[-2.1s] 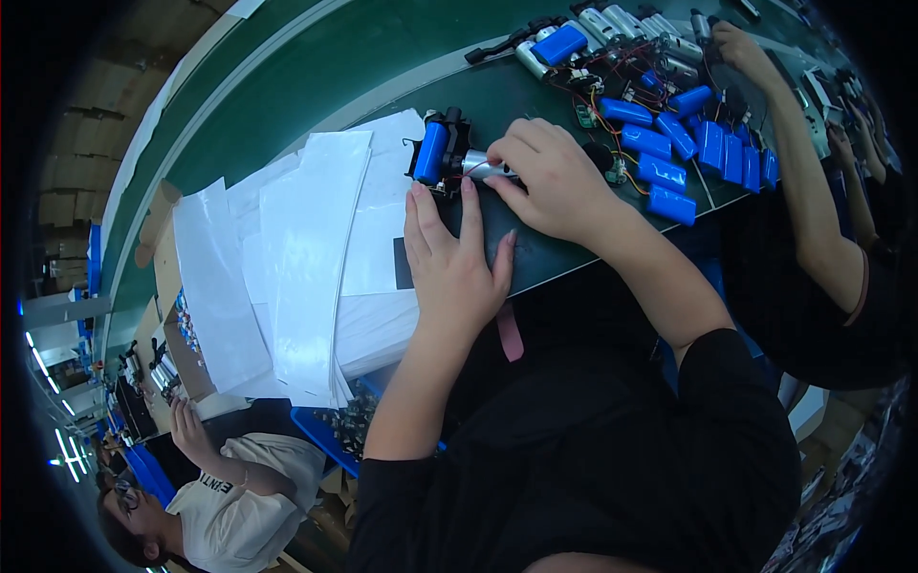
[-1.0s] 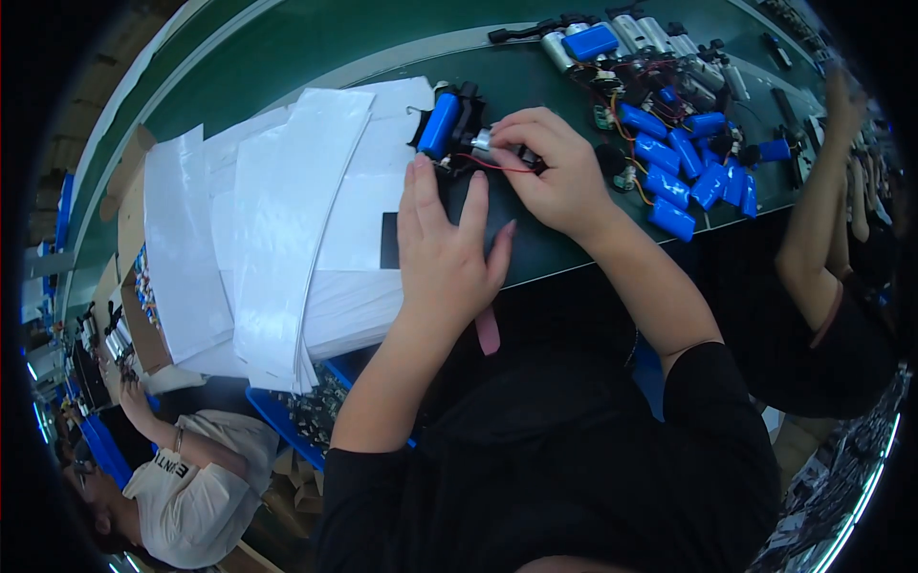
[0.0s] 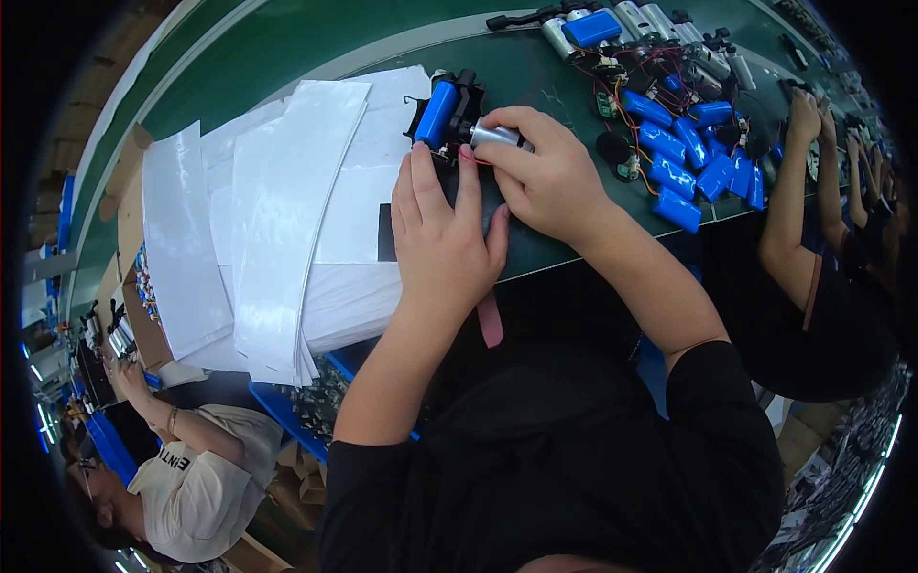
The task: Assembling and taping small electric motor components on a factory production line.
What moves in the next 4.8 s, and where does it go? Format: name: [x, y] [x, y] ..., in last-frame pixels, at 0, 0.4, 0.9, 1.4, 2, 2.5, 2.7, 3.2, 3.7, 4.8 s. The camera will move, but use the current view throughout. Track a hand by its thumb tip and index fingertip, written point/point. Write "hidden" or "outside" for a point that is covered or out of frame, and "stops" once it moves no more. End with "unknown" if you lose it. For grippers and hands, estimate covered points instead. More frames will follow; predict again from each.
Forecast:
right hand: [504, 161]/[485, 149] [509, 165]/[485, 152] [512, 173]/[491, 159] [515, 177]/[493, 148] [499, 164]/[503, 156] [496, 161]/[493, 152] [498, 163]/[491, 149] [512, 171]/[497, 155] [513, 172]/[496, 155] [526, 171]/[509, 156]

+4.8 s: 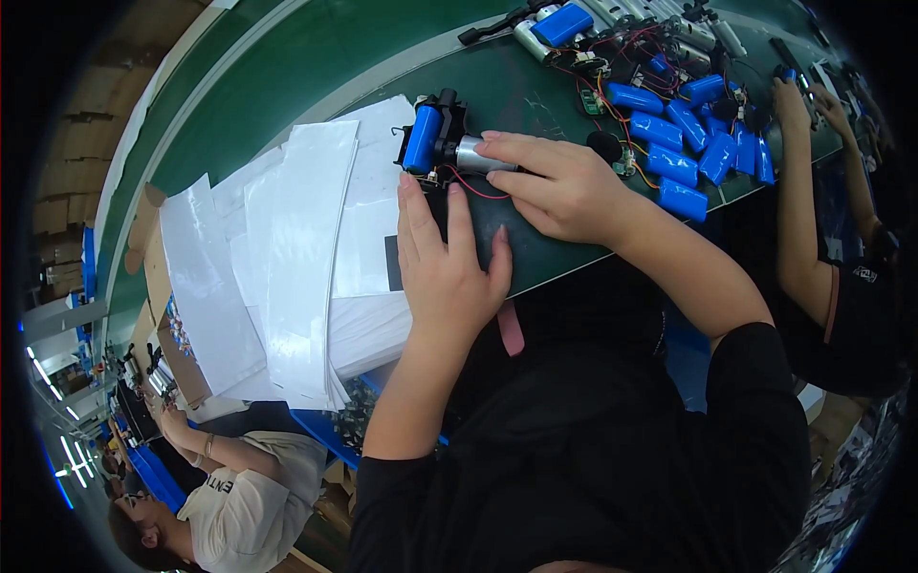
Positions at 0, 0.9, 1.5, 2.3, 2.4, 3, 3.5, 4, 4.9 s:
left hand: [498, 232]/[464, 184] [501, 233]/[480, 181] [508, 232]/[486, 181] unknown
right hand: [518, 184]/[498, 172] [514, 187]/[519, 179] [519, 176]/[522, 150] [519, 169]/[504, 139] [518, 168]/[500, 142] [531, 168]/[503, 138] [523, 190]/[501, 166] [508, 180]/[516, 176] [492, 172]/[489, 168]

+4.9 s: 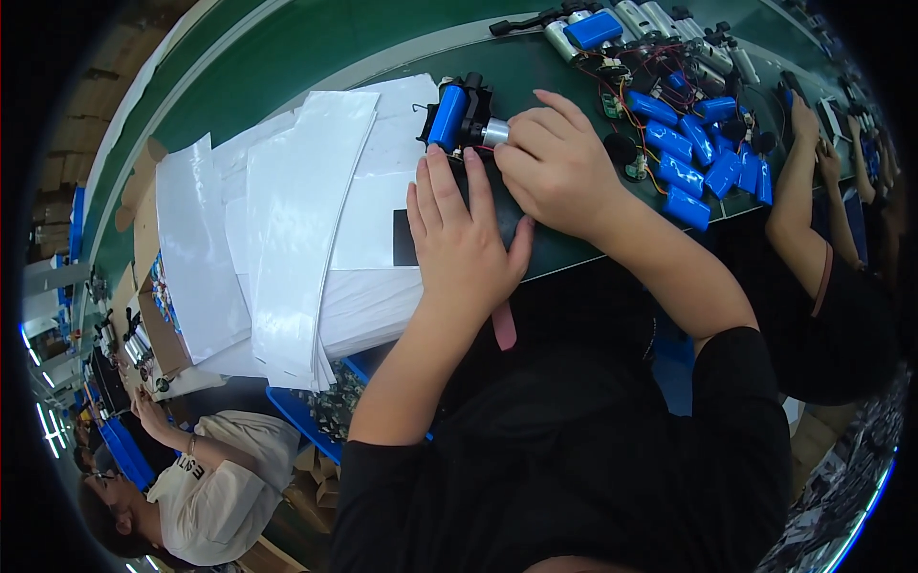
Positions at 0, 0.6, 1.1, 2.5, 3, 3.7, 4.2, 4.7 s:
motor assembly with black housing and blue battery: [468, 123] [478, 123] [472, 125] [461, 129] [456, 134] [445, 136] [454, 135] [471, 124]
left hand: [522, 216]/[488, 150] [526, 219]/[492, 156] [521, 221]/[492, 160] [519, 219]/[490, 160] [522, 221]/[507, 165] [527, 228]/[520, 172] [459, 191]/[434, 164] [398, 103]/[394, 110]
right hand: [509, 159]/[507, 155] [526, 172]/[510, 157] [539, 181]/[520, 164] [543, 171]/[536, 164] [550, 161]/[544, 137] [542, 163]/[527, 130] [544, 159]/[527, 127] [536, 152]/[534, 127]

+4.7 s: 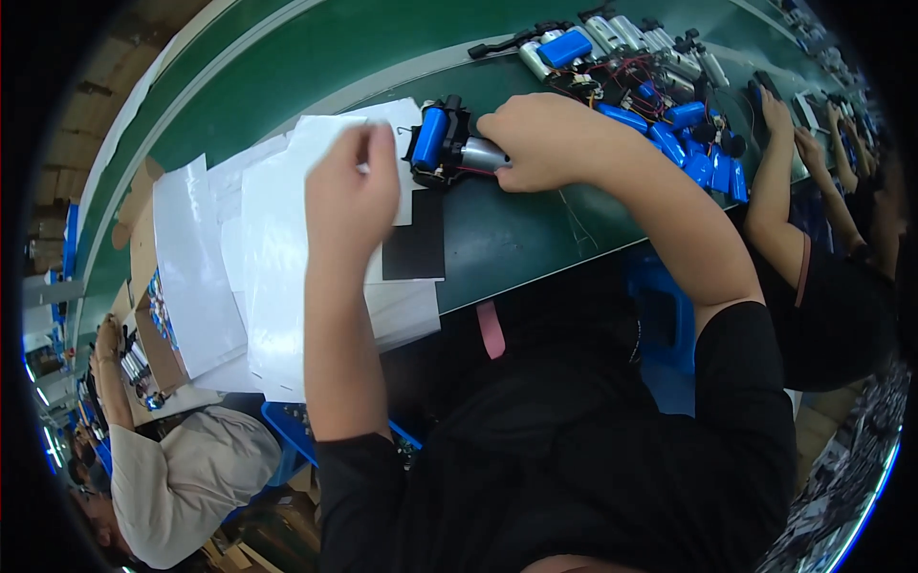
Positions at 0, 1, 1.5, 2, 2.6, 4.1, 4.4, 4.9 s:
motor assembly with black housing and blue battery: [453, 145] [323, 24] outside stops
silver motor with wires: hidden hidden hidden hidden hidden [599, 40] [475, 11] [296, 141]
left hand: [383, 128]/[380, 135] [281, 130]/[308, 137] [234, 161]/[255, 186] [374, 125]/[349, 152] [411, 139]/[392, 170] [410, 133]/[395, 161] [398, 106]/[423, 110] [301, 121]/[342, 113]
right hand: [513, 168]/[510, 145] [403, 35]/[438, 17] [371, 69]/[382, 57] [414, 245]/[402, 242] [496, 83]/[485, 27] unknown

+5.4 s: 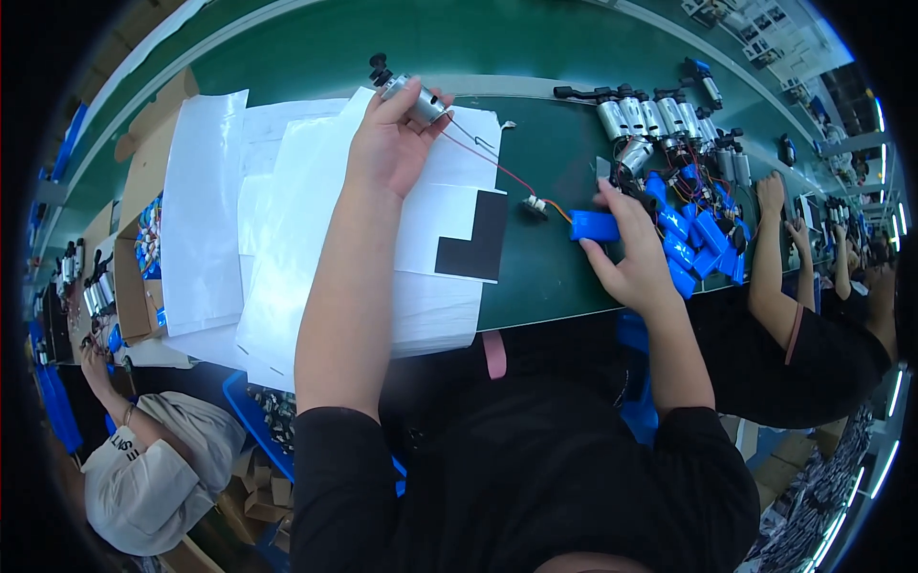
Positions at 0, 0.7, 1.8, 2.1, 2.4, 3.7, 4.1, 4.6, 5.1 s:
silver motor with wires: [416, 100] [444, 109] [468, 131] [455, 127] [461, 116] hidden [365, 108] [406, 120] [400, 112]
blue battery pack with wired circuit board: [595, 226] [602, 245] stops
black adhesive foam pad: [602, 169] [516, 104] [476, 114] [467, 117] [466, 102] hidden hidden hidden [395, 102]
black plastic housing: hidden hidden hidden hidden hidden hidden hidden [721, 552] [510, 110]
left hand: [408, 77]/[412, 82] [436, 83]/[445, 98] [478, 104]/[481, 115] [454, 97]/[465, 103] [477, 104]/[469, 102] [428, 96]/[421, 94] [383, 90]/[377, 90] [399, 84]/[412, 91] [368, 77]/[421, 77]
right hand: [597, 236]/[612, 173] [536, 111]/[534, 77] [489, 121]/[492, 95] [484, 121]/[474, 98] [494, 114]/[476, 98] [536, 566]/[532, 569] outside [724, 550]/[734, 546] [538, 132]/[565, 107]

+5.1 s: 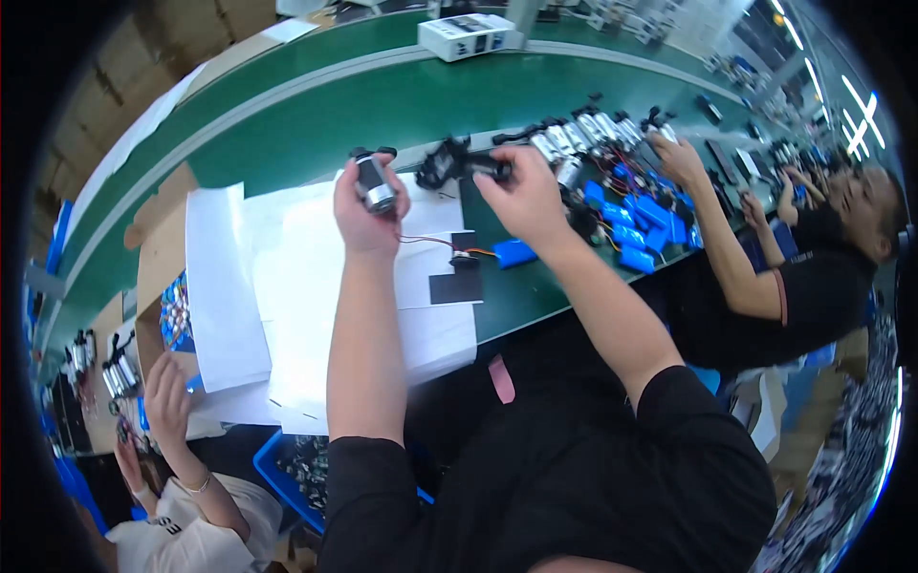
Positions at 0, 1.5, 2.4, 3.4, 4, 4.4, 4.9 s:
silver motor with wires: [374, 182] [527, 144] [463, 172] [464, 182] [429, 167] [415, 165] [415, 168]
black plastic housing: [456, 162] [457, 175] [442, 137] [452, 149] [401, 129] [384, 132] [390, 128]
left hand: [345, 159]/[384, 152] [452, 189]/[438, 204] [442, 156]/[455, 149] [432, 151]/[467, 156] [427, 151]/[428, 149] [401, 145]/[409, 147] [403, 149]/[409, 147]
right hand: [481, 173]/[497, 147] [555, 127]/[492, 122] [467, 166]/[469, 148] [467, 172]/[477, 164] [459, 175]/[463, 173] [455, 186]/[449, 191] [455, 215]/[458, 205]

